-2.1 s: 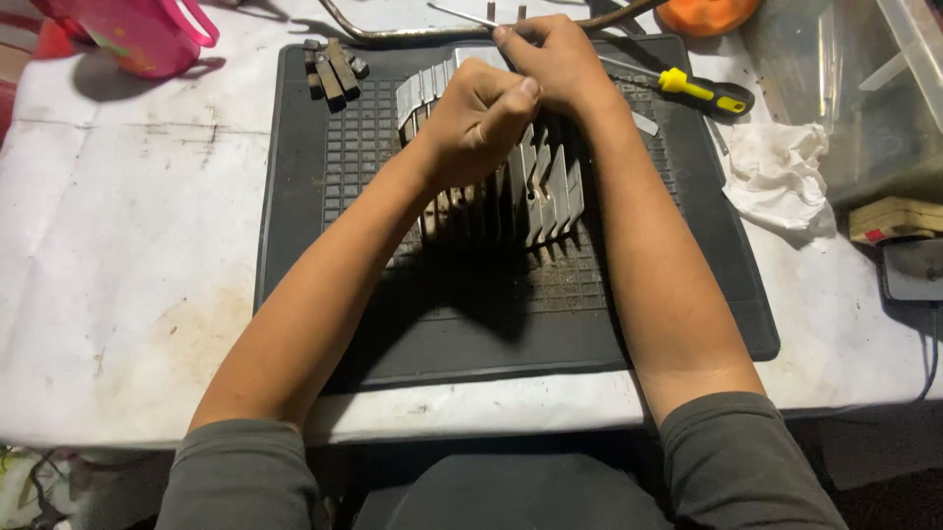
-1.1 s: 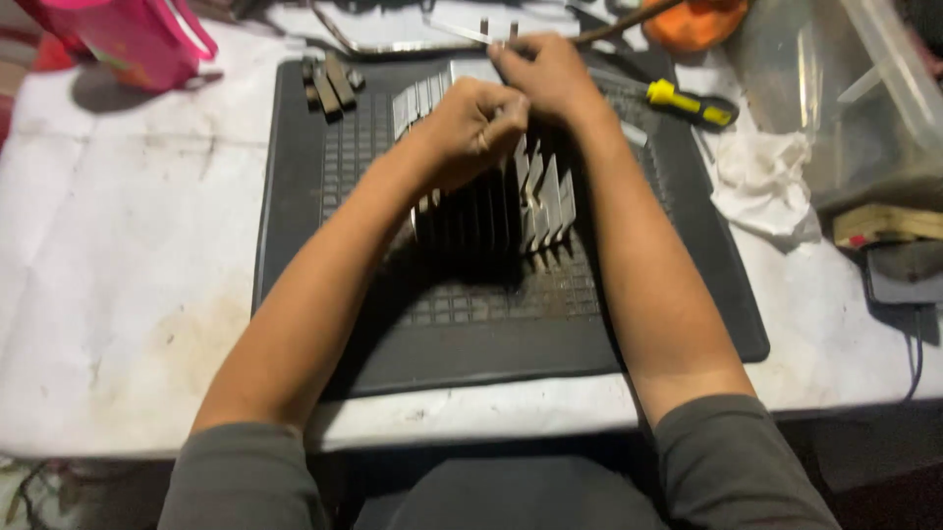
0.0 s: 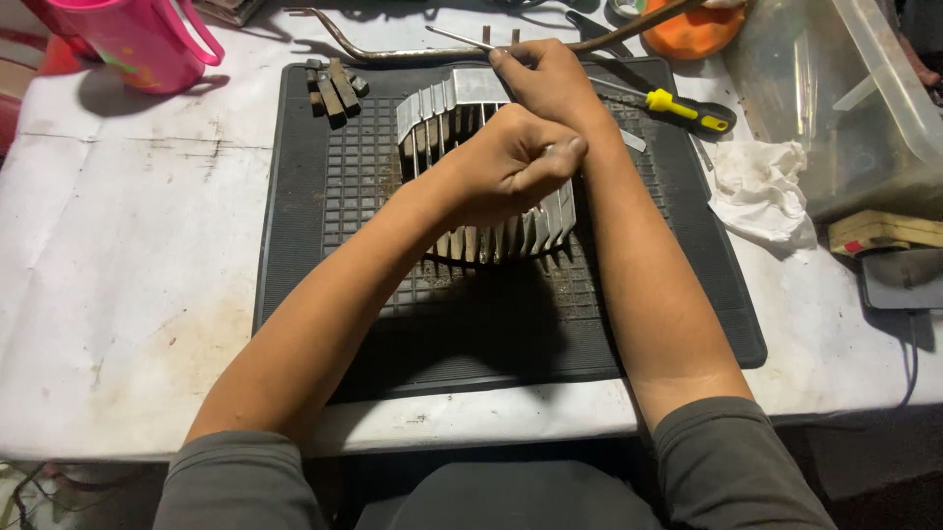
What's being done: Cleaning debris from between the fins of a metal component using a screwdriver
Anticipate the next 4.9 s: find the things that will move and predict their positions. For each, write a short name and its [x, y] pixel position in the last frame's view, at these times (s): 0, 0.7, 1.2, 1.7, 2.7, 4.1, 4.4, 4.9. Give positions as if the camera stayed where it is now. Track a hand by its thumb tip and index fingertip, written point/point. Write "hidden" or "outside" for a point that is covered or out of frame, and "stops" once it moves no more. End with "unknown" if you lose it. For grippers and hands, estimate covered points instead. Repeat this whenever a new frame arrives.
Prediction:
left hand: [584, 152]/[534, 179] [537, 114]/[491, 152] [530, 114]/[498, 161] [575, 168]/[524, 183] [546, 87]/[505, 138] [596, 198]/[543, 210] [573, 164]/[527, 188] [560, 160]/[523, 182]

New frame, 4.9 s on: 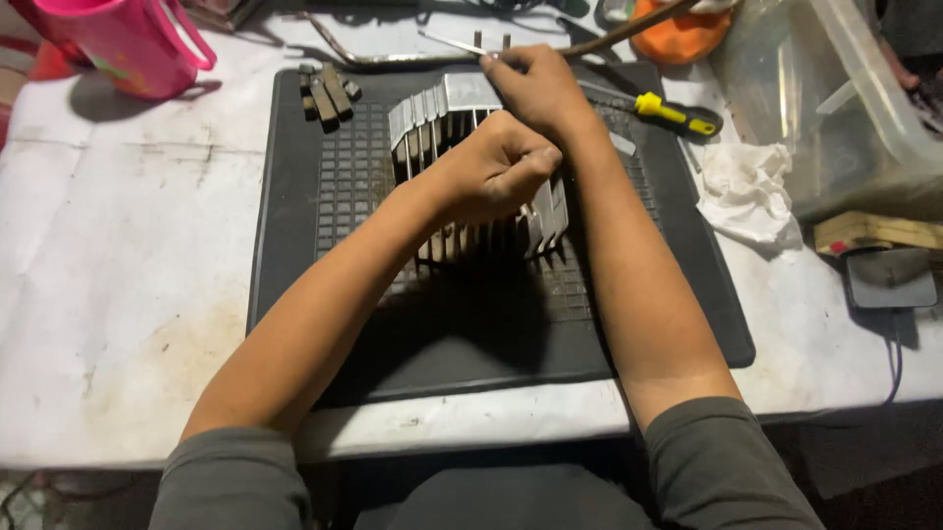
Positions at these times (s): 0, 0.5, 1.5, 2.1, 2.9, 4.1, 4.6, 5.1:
left hand: [552, 162]/[515, 184] [545, 117]/[501, 151] [548, 130]/[506, 156] [539, 121]/[497, 148] [546, 146]/[516, 160] [440, 288]/[427, 295] [480, 325]/[460, 324] [424, 265]/[400, 280]

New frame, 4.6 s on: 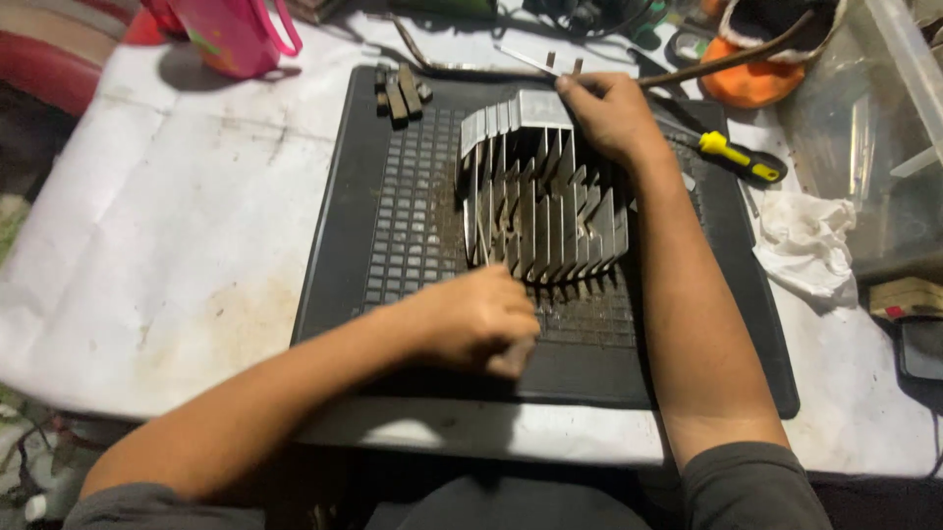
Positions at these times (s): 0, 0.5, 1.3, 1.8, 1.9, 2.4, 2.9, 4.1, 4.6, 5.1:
screwdriver with translucent yellowish handle: [485, 265] [485, 275] [486, 295] [485, 308] [487, 309] hidden hidden hidden hidden [555, 87]
left hand: [522, 338]/[502, 334] [481, 271]/[457, 282] [509, 391]/[480, 381] [512, 430]/[490, 399] [506, 414]/[493, 398] [476, 242]/[442, 283] [514, 64]/[511, 147] [549, 35]/[536, 89] [564, 40]/[557, 102] [582, 82]/[558, 113]
right hand: [560, 83]/[560, 101] [561, 81]/[559, 101] [561, 83]/[557, 100] [565, 82]/[562, 97] [566, 81]/[566, 104] [565, 82]/[570, 107] stops

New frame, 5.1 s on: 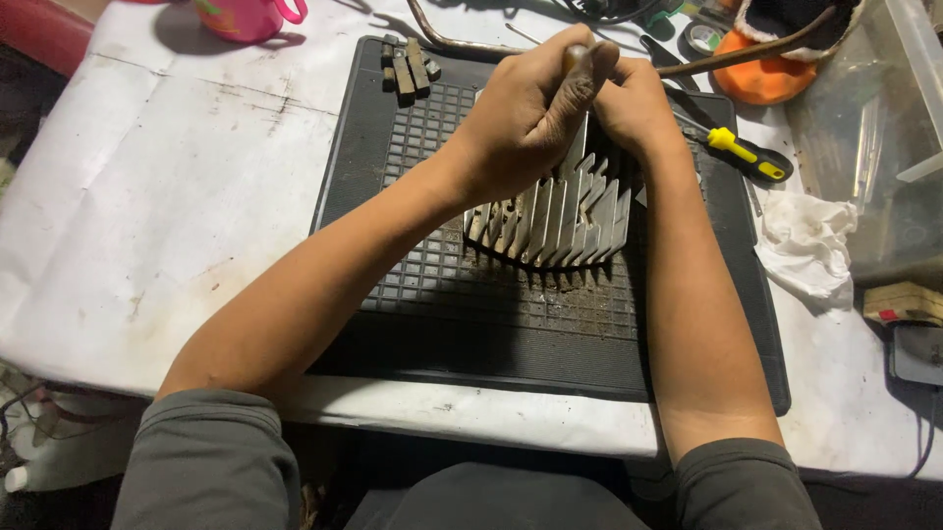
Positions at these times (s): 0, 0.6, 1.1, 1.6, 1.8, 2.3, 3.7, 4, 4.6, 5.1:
screwdriver with translucent yellowish handle: [576, 62] hidden hidden [615, 119] [621, 132] [617, 139] [547, 159] [486, 85] [539, 133] [525, 211]
left hand: [606, 57]/[575, 91] [569, 53]/[562, 93] [538, 30]/[531, 77] [640, 132]/[625, 136] [649, 142]/[622, 159] [645, 158]/[624, 154] [576, 170]/[565, 191] [518, 84]/[516, 128] [563, 138]/[554, 162] [559, 219]/[544, 220]
right hand: [572, 63]/[587, 92] [578, 62]/[595, 97] [576, 62]/[601, 94] [573, 68]/[589, 86] [574, 64]/[605, 94] [575, 65]/[608, 93] [576, 64]/[585, 93] [576, 65]/[597, 97] stops

